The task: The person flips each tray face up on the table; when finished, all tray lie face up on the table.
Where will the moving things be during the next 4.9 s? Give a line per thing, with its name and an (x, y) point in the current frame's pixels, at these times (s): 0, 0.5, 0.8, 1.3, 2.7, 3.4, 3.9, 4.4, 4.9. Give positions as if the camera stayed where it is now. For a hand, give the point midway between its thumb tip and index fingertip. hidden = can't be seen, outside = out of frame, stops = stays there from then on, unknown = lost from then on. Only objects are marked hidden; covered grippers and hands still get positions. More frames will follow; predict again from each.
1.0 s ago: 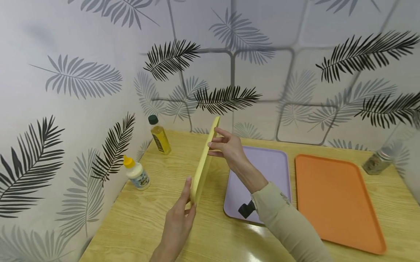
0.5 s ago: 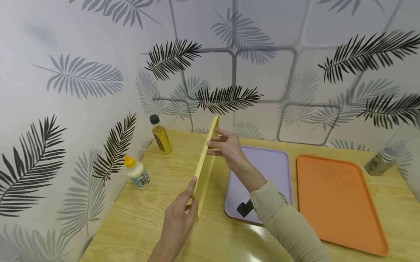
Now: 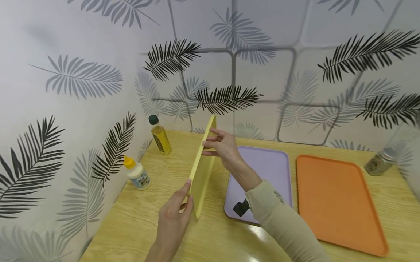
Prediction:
yellow plastic tray: (203, 167) (200, 168) (198, 169) (193, 172) (194, 169) (199, 181) (195, 177) stops
left hand: (195, 186) (190, 185) (186, 185) (172, 186) (164, 180) (177, 167) (178, 164) stops
right hand: (207, 135) (204, 136) (213, 152) (219, 170) (229, 168) (234, 173) (228, 170) (225, 168) (225, 172)

